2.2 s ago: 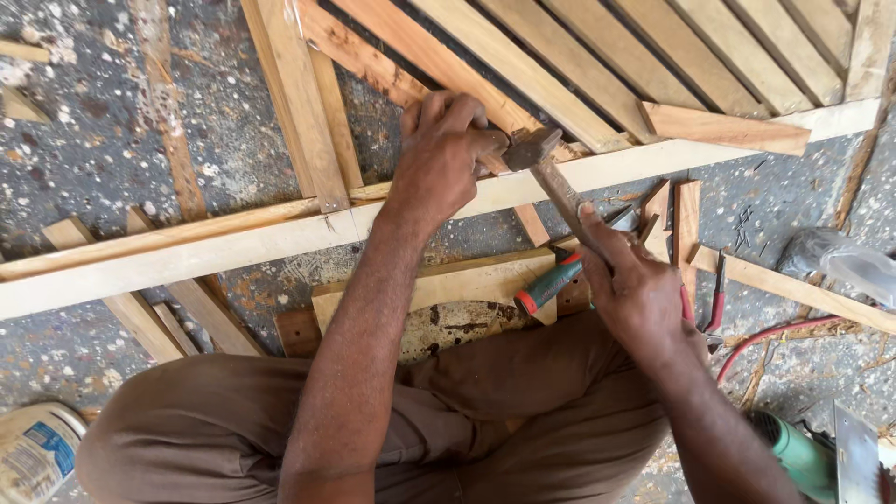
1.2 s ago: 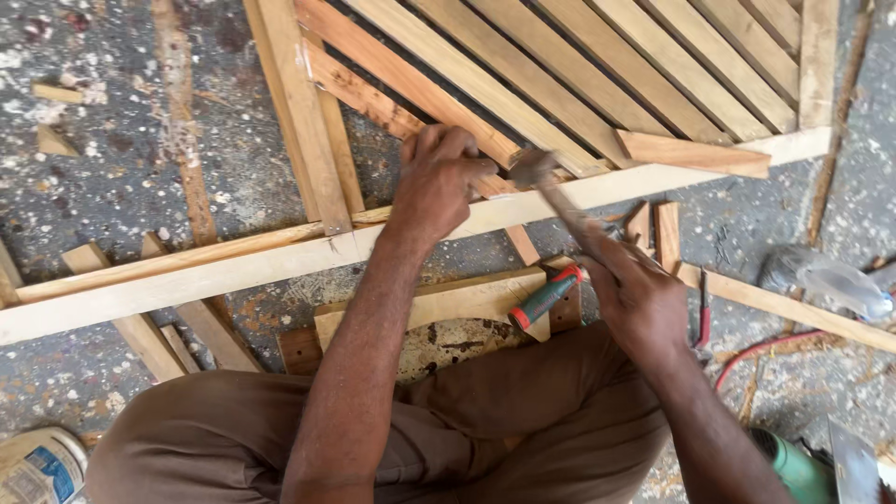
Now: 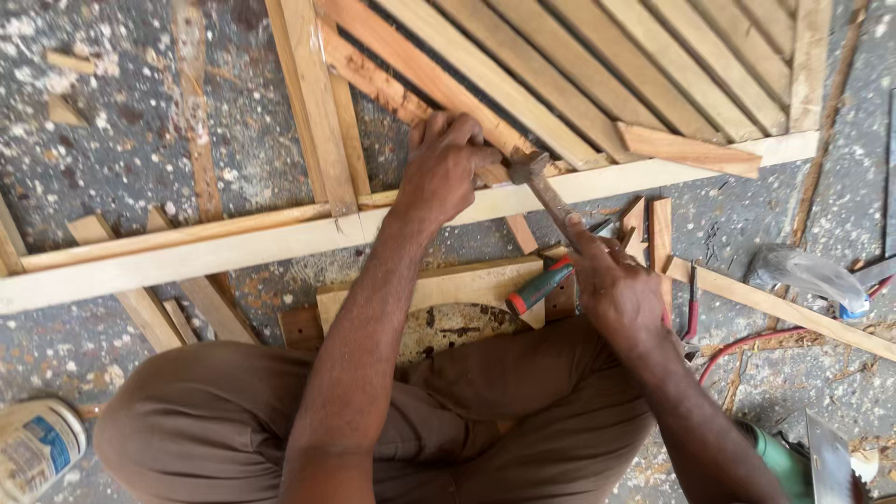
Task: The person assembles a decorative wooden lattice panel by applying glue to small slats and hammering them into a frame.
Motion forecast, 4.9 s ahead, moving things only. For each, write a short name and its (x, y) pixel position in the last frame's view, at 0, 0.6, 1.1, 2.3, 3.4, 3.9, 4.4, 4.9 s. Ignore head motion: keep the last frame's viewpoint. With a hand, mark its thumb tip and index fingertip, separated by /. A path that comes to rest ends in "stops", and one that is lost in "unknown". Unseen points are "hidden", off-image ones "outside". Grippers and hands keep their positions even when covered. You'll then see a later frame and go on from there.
hammer with wooden handle: (552, 200) (618, 206) (639, 201) (620, 151) (615, 125) (625, 149) (633, 185) (619, 184)
left hand: (482, 172)/(499, 166) (490, 182)/(509, 156) (494, 227)/(506, 169) (678, 221)/(667, 223) (669, 193)/(674, 193) (721, 195)/(731, 198) (504, 146)/(510, 139) (501, 156)/(502, 148)
right hand: (590, 250)/(587, 222) (603, 261)/(633, 221) (626, 243)/(648, 206) (586, 213)/(606, 186) (551, 221)/(569, 179) (588, 213)/(617, 175) (610, 220)/(642, 189) (603, 227)/(630, 193)

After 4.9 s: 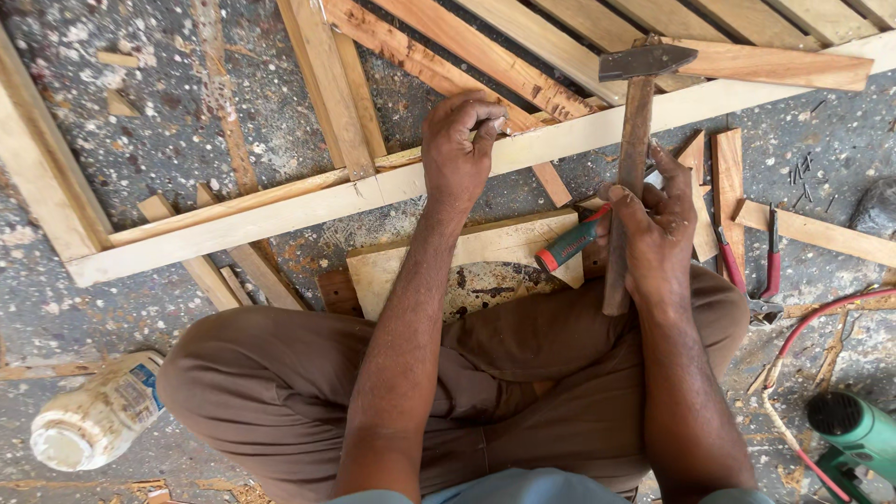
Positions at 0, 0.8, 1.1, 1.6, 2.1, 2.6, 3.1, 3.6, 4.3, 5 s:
hammer with wooden handle: (636, 140) (628, 138) (625, 145) (616, 153) (580, 157) (576, 149) (581, 130) (545, 123) (541, 128) (566, 130)
left hand: (500, 122)/(497, 114) (496, 127)/(498, 122) (505, 126)/(502, 125) (506, 132)/(504, 128) (508, 130)/(500, 110) (508, 130)/(489, 103) (500, 117)/(485, 86) (473, 91)/(456, 109) (474, 87)/(460, 107) (477, 94)/(462, 111)
right hand: (616, 193)/(653, 150) (613, 203)/(646, 160) (616, 220)/(651, 168) (618, 222)/(648, 179) (611, 218)/(620, 173) (601, 200)/(605, 159) (601, 195)/(612, 157) (574, 191)/(580, 158) (564, 195)/(565, 170) (579, 184)/(588, 166)

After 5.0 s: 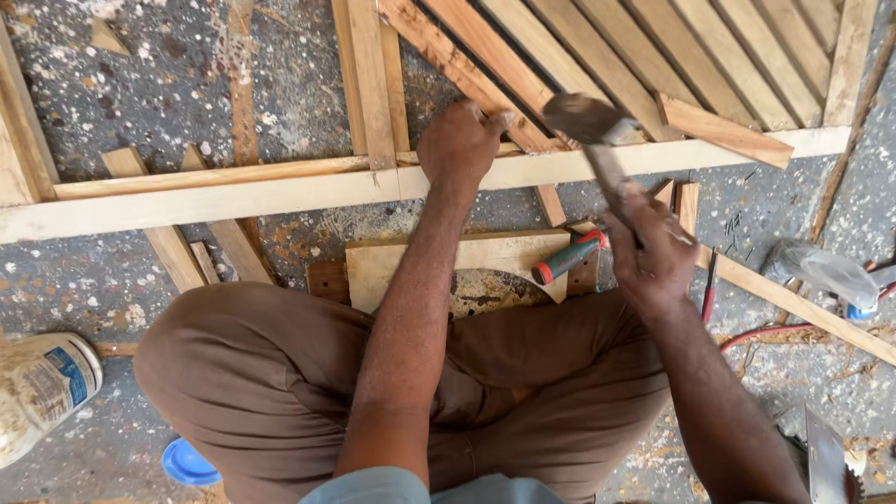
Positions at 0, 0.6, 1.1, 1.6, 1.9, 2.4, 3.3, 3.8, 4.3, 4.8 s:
hammer with wooden handle: (606, 165) (576, 159) (634, 188) (573, 163) (581, 168) (590, 167) (683, 79) (725, 86) (700, 68) (717, 150)
left hand: (511, 114)/(488, 126) (514, 113)/(495, 123) (507, 111)/(488, 127) (511, 103)/(486, 118) (508, 104)/(481, 127) (509, 106)/(486, 123) (788, 199)/(813, 184) (735, 232)/(744, 234) (841, 231)/(876, 215) (556, 121)/(561, 105)
right hand: (609, 215)/(623, 200) (593, 204)/(598, 178) (619, 215)/(643, 200) (588, 208)/(592, 191) (595, 209)/(596, 188) (599, 210)/(611, 189) (617, 177)/(659, 143) (659, 170)/(705, 121) (645, 146)/(675, 109) (703, 159)/(744, 139)

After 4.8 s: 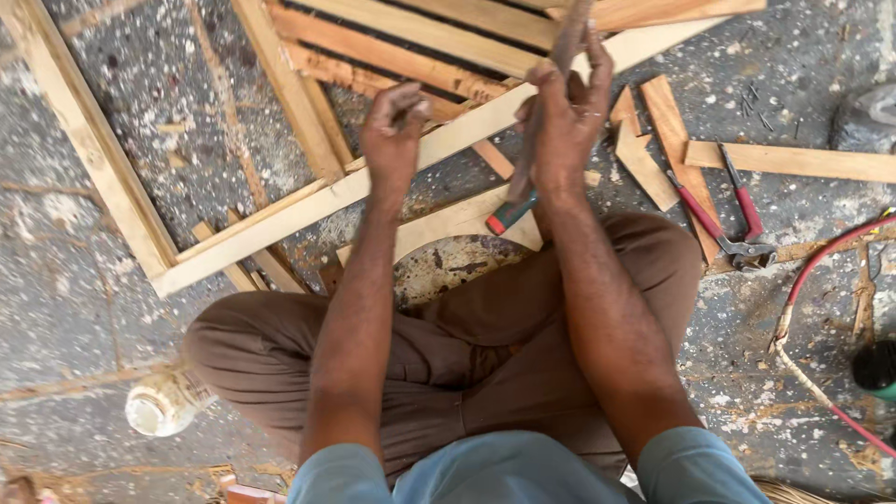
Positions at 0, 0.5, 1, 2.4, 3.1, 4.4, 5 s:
hammer with wooden handle: (563, 56) (549, 56) (543, 51) (456, 88) (447, 71) (442, 80) (490, 95)
small metal nail: (424, 109) (457, 114) (452, 116) (459, 103) hidden hidden hidden
left hand: (425, 105)/(417, 92) (457, 108)/(449, 105) (450, 106)/(443, 105) (454, 102)/(421, 71) (479, 142)/(420, 77) (481, 134)/(415, 65) (481, 140)/(426, 74)
right hand: (547, 72)/(592, 31) (534, 82)/(573, 42) (525, 98)/(562, 52) (496, 131)/(479, 85) (487, 108)/(468, 72) (484, 114)/(458, 86) (532, 127)/(515, 89)

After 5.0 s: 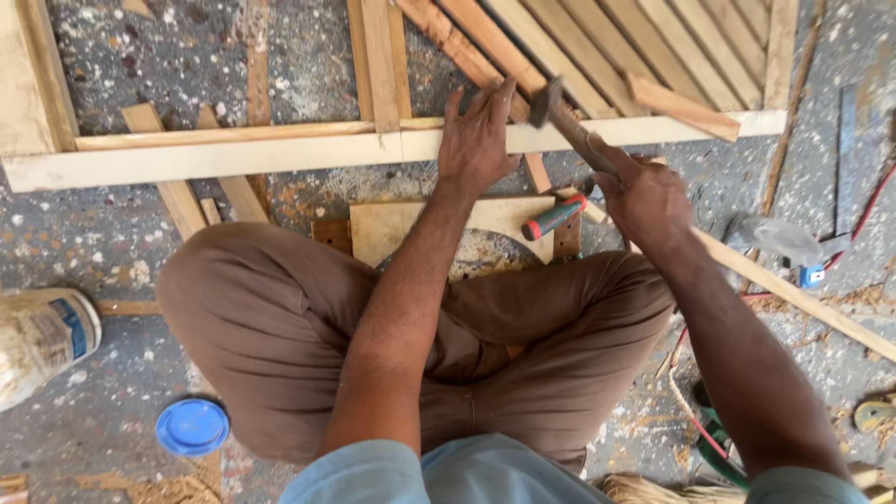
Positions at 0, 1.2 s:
hammer with wooden handle: (574, 133) (597, 105)

